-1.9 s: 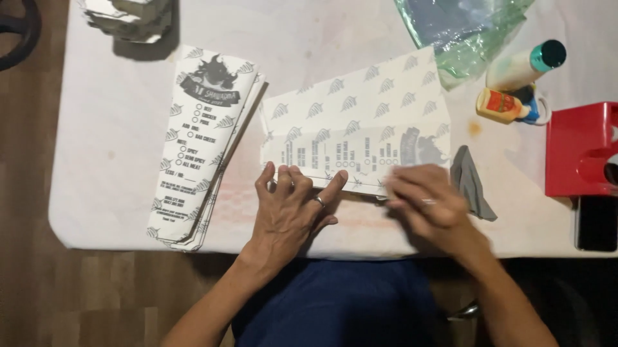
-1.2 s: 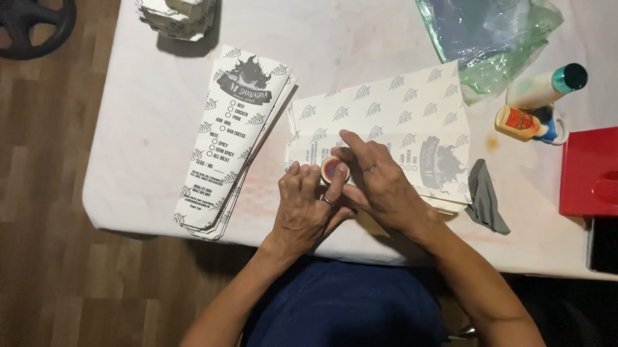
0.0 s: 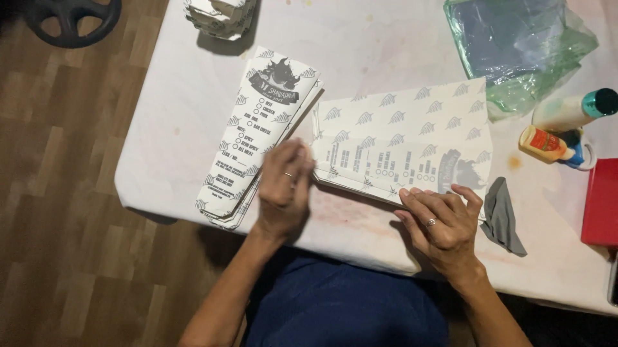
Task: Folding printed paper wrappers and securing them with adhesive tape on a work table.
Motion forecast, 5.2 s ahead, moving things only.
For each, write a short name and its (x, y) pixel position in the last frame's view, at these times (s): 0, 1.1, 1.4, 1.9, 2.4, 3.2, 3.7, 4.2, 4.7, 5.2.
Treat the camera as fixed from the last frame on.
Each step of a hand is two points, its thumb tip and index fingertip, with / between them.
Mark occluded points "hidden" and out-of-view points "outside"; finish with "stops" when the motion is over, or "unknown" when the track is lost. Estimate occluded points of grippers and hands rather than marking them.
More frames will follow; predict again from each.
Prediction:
printed shawarma paper wrapper: (404, 147) (402, 138) (399, 140) (397, 145) (401, 160) (404, 165) (408, 167) stops
left hand: (311, 161)/(307, 154) (382, 203)/(387, 179) (389, 206)/(386, 174) (385, 203)/(384, 174) (385, 201)/(381, 176) (349, 165)/(352, 163) (352, 164)/(355, 163) (347, 169)/(355, 165) (345, 170)/(368, 165) (393, 219)/(400, 173)
right hand: (399, 208)/(401, 193) (401, 185)/(403, 186) (418, 111)/(421, 107) (413, 85)/(417, 87) (393, 178)/(394, 181) (404, 185)/(404, 187) (447, 201)/(445, 201) (447, 197)/(446, 200) (458, 207)/(459, 204) (444, 226)/(446, 205)

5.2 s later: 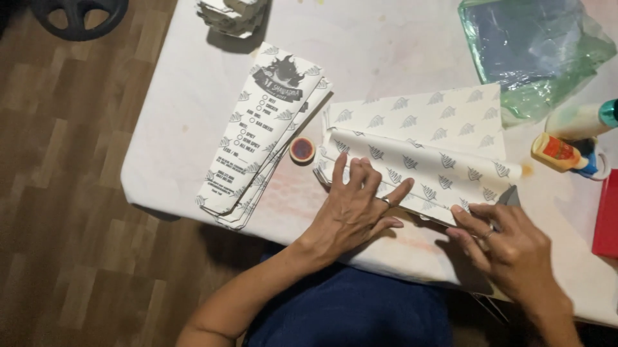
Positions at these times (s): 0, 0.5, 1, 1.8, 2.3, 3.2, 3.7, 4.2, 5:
small round jar with red top: (302, 150) hidden hidden (479, 158) (474, 155) (464, 151) (500, 165) (531, 177) (544, 198)
printed shawarma paper wrapper: (415, 175) (419, 173) (409, 170) (405, 175) (414, 171) (412, 173) (422, 172) (417, 174) (421, 160)
left hand: (401, 224)/(410, 178) (391, 196)/(385, 207) (385, 204)/(403, 185) (361, 196)/(408, 181) (361, 199)/(400, 187) (386, 214)/(411, 185) (386, 212)/(394, 192) (381, 187)/(388, 179) (383, 166)/(393, 170)
right hand: (453, 233)/(456, 212) (291, 165)/(290, 157) (391, 166)/(378, 152) (479, 173)/(475, 158) (370, 153)/(362, 141) (457, 163)/(454, 150) (339, 144)/(330, 136) (520, 181)/(523, 169) (538, 205)/(538, 194)

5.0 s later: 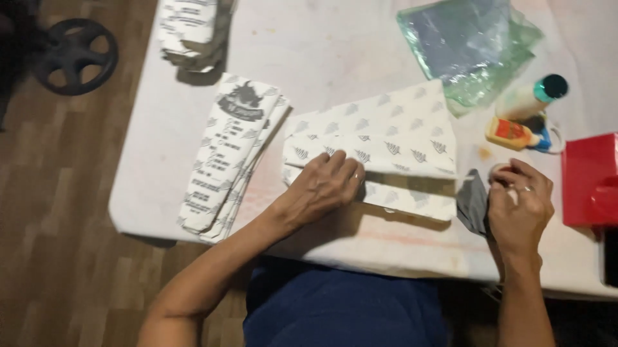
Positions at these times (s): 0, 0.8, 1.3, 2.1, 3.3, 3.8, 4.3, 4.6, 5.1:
printed shawarma paper wrapper: (372, 154) (235, 135) (235, 137) (230, 149) stops
printed shawarma paper wrapper: (377, 114) (377, 114) (377, 114) (377, 145) stops
left hand: (343, 165)/(352, 168) (245, 177)/(212, 156) (245, 176)/(215, 158) (321, 189)/(322, 174) (321, 184)/(322, 173) (316, 179)/(318, 174) (316, 179)/(314, 177) (316, 181)/(312, 179) (308, 174)/(303, 177)
right hand: (500, 184)/(497, 173) (471, 176)/(476, 164) (378, 196)/(379, 193) (379, 196)/(378, 192) (376, 201)/(380, 193) (378, 194)/(379, 191) (371, 195)/(372, 192) (359, 192)/(361, 192) (364, 186)/(368, 189)

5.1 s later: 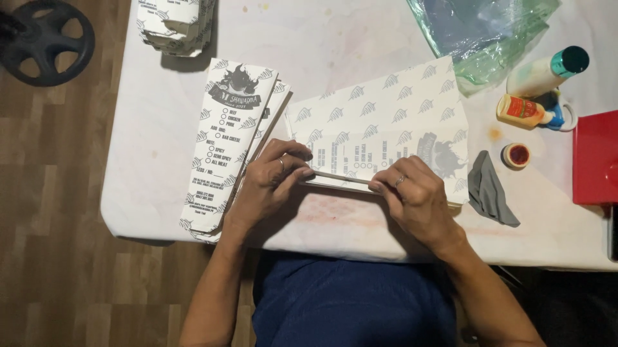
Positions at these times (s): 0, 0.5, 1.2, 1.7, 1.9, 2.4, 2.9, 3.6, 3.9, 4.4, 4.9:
small round jar with red top: (516, 156) (516, 156) (516, 156) (516, 156) (516, 156) (516, 156) (516, 156) (486, 157) (454, 161) (403, 168) (354, 175)
left hand: (313, 170)/(308, 172) (315, 163)/(305, 169) (314, 166)/(320, 165) (323, 192)/(339, 172) (340, 206)/(352, 178) (353, 216)/(355, 177) (353, 216)/(357, 177) (352, 213)/(357, 176) (347, 208)/(355, 175) (351, 206)/(355, 175) (355, 207)/(348, 168)
right hand: (373, 179)/(377, 181) (372, 173)/(376, 172) (371, 174)/(376, 172) (396, 179)/(401, 180) (395, 180)/(399, 177) (417, 185)/(425, 185) (429, 184)/(442, 182) (481, 161)/(493, 155) (407, 202)/(406, 187) (386, 197)/(386, 189) (347, 184)/(352, 166)

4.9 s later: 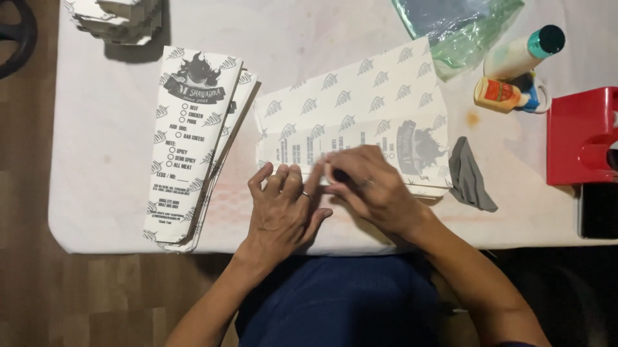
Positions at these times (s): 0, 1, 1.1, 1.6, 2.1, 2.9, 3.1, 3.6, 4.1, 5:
small round jar with red top: (330, 173) (346, 178) (343, 176) (293, 177) (246, 177) (240, 177) stops
printed shawarma paper wrapper: (357, 121) (351, 128) (350, 129) (352, 131) (352, 128) (349, 122) (351, 120) (348, 129) (354, 142) (357, 152)
left hand: (333, 206)/(324, 166) (369, 192)/(351, 174) (361, 186)/(348, 173) (330, 177)/(325, 168) (254, 177)/(242, 164) (337, 200)/(336, 183) (353, 199)/(339, 163) (351, 195)/(339, 162) (349, 192)/(335, 163) (311, 160)/(313, 157)
right hand: (324, 183)/(327, 164) (360, 191)/(359, 181) (361, 191)/(360, 182) (363, 196)/(363, 183) (362, 185)/(363, 183) (360, 170)/(363, 171) (359, 168)/(366, 164) (345, 65)/(345, 65) (356, 159)/(356, 156) (354, 169)/(356, 168)

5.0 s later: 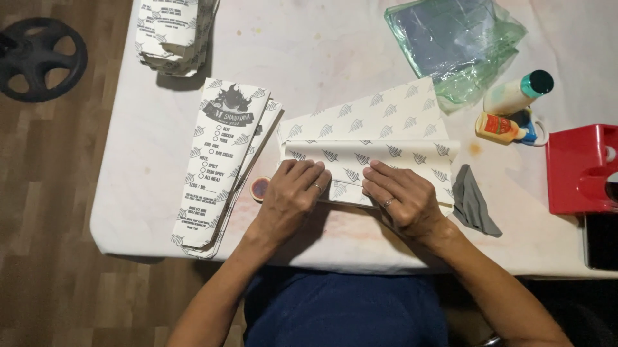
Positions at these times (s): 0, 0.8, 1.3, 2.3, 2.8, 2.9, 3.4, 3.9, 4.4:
left hand: (325, 177)/(327, 175) (325, 179)/(332, 175) (332, 176)/(339, 172) (339, 183)/(346, 185) (364, 212)/(371, 189) (359, 208)/(358, 208) (360, 208)/(362, 205) (363, 208)/(371, 203) (366, 210)/(381, 183)
right hand: (364, 186)/(365, 186) (420, 194)/(419, 193) (418, 190)/(422, 186) (441, 211)/(429, 201) (414, 198)/(405, 184) (343, 192)/(337, 176) (316, 167)/(306, 161) (277, 151)/(273, 145) (382, 158)/(378, 144)

